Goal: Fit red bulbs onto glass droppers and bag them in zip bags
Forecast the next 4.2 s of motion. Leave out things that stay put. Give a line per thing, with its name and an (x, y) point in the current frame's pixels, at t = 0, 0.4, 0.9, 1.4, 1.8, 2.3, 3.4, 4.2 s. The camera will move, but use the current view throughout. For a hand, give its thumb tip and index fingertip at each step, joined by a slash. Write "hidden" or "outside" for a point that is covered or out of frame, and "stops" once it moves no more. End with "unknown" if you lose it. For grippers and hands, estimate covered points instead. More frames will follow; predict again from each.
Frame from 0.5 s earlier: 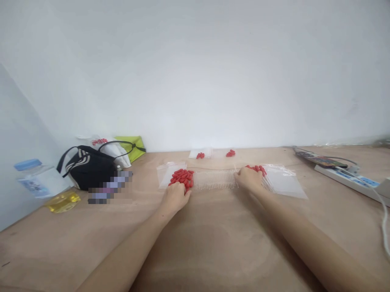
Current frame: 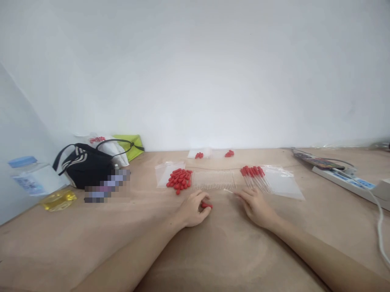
red rubber bulb: (207, 205) (208, 198) (210, 198) (208, 203) (209, 206) (209, 208) (240, 164) (242, 170)
clear glass dropper tube: (230, 192) (226, 196) (221, 200) (220, 205) (222, 207) (221, 208) (250, 171) hidden
left hand: (208, 208)/(210, 205) (210, 201)/(210, 202) (211, 201)/(213, 203) (210, 203)/(212, 207) (213, 208)/(214, 210) (213, 209)/(213, 211) (207, 206)/(209, 194) (207, 206)/(210, 203)
right hand: (241, 197)/(232, 195) (232, 201)/(228, 204) (227, 203)/(223, 208) (227, 206)/(224, 212) (229, 208)/(226, 213) (225, 208)/(222, 213) (249, 174)/(247, 180) (240, 177)/(241, 182)

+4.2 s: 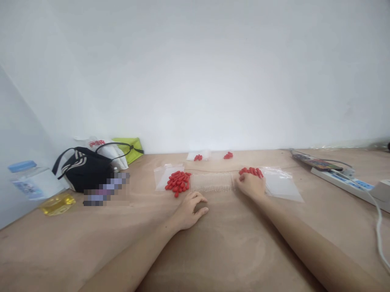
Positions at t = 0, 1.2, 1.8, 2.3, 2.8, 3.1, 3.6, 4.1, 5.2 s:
red rubber bulb: hidden (206, 201) (208, 202) (209, 201) (209, 210) (208, 209) (208, 213) (207, 205) hidden
clear glass dropper tube: hidden (233, 192) (224, 200) (221, 202) (221, 209) (221, 209) (219, 212) (219, 209) hidden
left hand: (207, 210)/(209, 206) (201, 200)/(201, 201) (210, 204)/(208, 206) (211, 204)/(212, 204) (212, 210)/(216, 214) (212, 210)/(214, 212) (213, 216)/(216, 216) (211, 206)/(214, 205) (179, 193)/(178, 191)
right hand: (239, 179)/(241, 184) (241, 197)/(233, 196) (230, 204)/(227, 207) (228, 205)/(223, 206) (228, 208)/(221, 211) (227, 209)/(222, 213) (223, 211)/(222, 220) (225, 211)/(222, 216) (236, 179)/(237, 182)

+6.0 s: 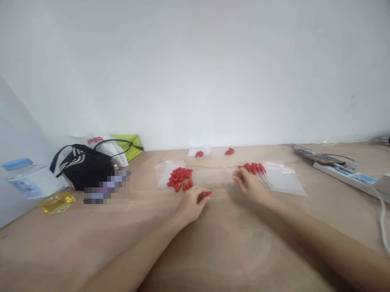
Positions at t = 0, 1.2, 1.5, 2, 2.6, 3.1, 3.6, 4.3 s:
red rubber bulb: (206, 194) (210, 197) (212, 202) (212, 203) (212, 208) (213, 200) (241, 166) hidden
clear glass dropper tube: (232, 173) (223, 198) (225, 201) (225, 202) (224, 207) (225, 203) hidden hidden
left hand: (207, 198)/(210, 194) (213, 198)/(215, 198) (215, 202)/(218, 204) (215, 204)/(218, 205) (217, 211)/(218, 212) (211, 202)/(214, 194) (207, 202)/(210, 201) (190, 186)/(189, 188)
right hand: (236, 179)/(232, 178) (232, 202)/(225, 201) (235, 202)/(228, 205) (239, 203)/(230, 205) (231, 207)/(227, 211) (232, 203)/(233, 209) (243, 168)/(245, 171) (231, 177)/(232, 174)

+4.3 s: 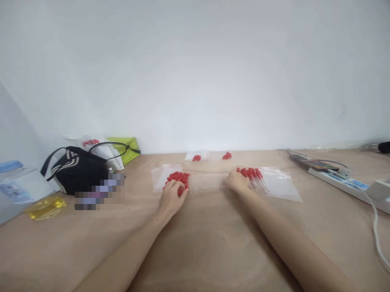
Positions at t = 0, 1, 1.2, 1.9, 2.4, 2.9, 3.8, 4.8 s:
red rubber bulb: (181, 190) (207, 205) (208, 205) (210, 203) (208, 208) (208, 209) (238, 173) hidden
clear glass dropper tube: hidden (232, 196) (228, 201) (223, 204) (220, 208) (220, 210) hidden hidden
left hand: (187, 190)/(186, 192) (205, 208)/(206, 204) (210, 207)/(212, 207) (212, 207)/(215, 208) (213, 210)/(213, 213) (214, 212)/(214, 215) (204, 208)/(205, 204) (186, 188)/(183, 189)
right hand: (228, 181)/(229, 179) (239, 201)/(232, 200) (235, 205)/(228, 205) (228, 208)/(222, 208) (227, 208)/(221, 211) (223, 209)/(219, 215) (241, 175)/(244, 179) (228, 180)/(230, 179)

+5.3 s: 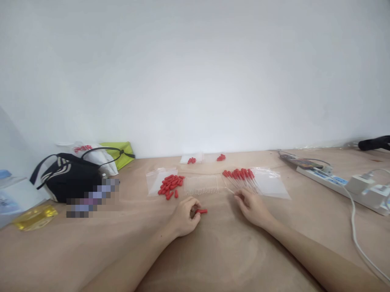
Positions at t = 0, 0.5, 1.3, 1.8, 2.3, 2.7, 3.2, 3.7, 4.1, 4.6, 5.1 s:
red rubber bulb: (202, 211) (204, 207) (205, 211) (206, 214) (205, 218) (203, 211) (231, 169) hidden hidden hidden hidden
clear glass dropper tube: (232, 191) (220, 206) (216, 210) (217, 214) (215, 216) (213, 211) hidden hidden hidden hidden hidden
red rubber bulb: (176, 194) (176, 194) (176, 194) (176, 194) (176, 194) (176, 194) (176, 194) (176, 194) (188, 201) (205, 210) (203, 206)
clear glass dropper tube: hidden hidden hidden hidden hidden hidden hidden hidden hidden (228, 188) (215, 207)
left hand: (198, 214)/(202, 211) (204, 208)/(208, 208) (207, 212)/(209, 218) (209, 215)/(211, 220) (210, 219)/(210, 222) (208, 212)/(208, 215) (198, 211)/(199, 210) (191, 204)/(191, 204) (177, 195)/(178, 195) (203, 212)/(210, 211) (203, 207)/(207, 209)
right hand: (236, 197)/(234, 200) (222, 210)/(222, 210) (220, 210)/(220, 218) (223, 215)/(220, 219) (220, 216)/(221, 224) (217, 213)/(215, 217) (235, 174)/(236, 177) (230, 176)/(232, 179) (223, 181)/(222, 177) (235, 193)/(228, 189) (223, 210)/(218, 211)

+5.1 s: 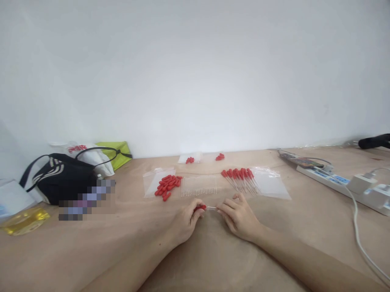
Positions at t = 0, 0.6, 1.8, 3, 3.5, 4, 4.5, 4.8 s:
red rubber bulb: (201, 208) (204, 211) (202, 216) (224, 171) (224, 172) hidden hidden hidden
red rubber bulb: hidden hidden hidden hidden hidden (166, 195) (178, 193) (201, 200)
clear glass dropper tube: hidden hidden hidden hidden hidden hidden (225, 186) (221, 193)
left hand: (201, 209)/(205, 210) (204, 211)/(208, 211) (206, 217)/(207, 219) (197, 211)/(197, 195) (196, 210)/(197, 201) (168, 195)/(167, 195) (179, 194)/(179, 196) (201, 203)/(204, 199)
right hand: (222, 211)/(217, 212) (221, 214)/(214, 215) (219, 215)/(219, 221) (229, 175)/(230, 181) (224, 179)/(225, 181) (216, 186)/(216, 185) (226, 188)/(223, 189) (226, 199)/(225, 202)

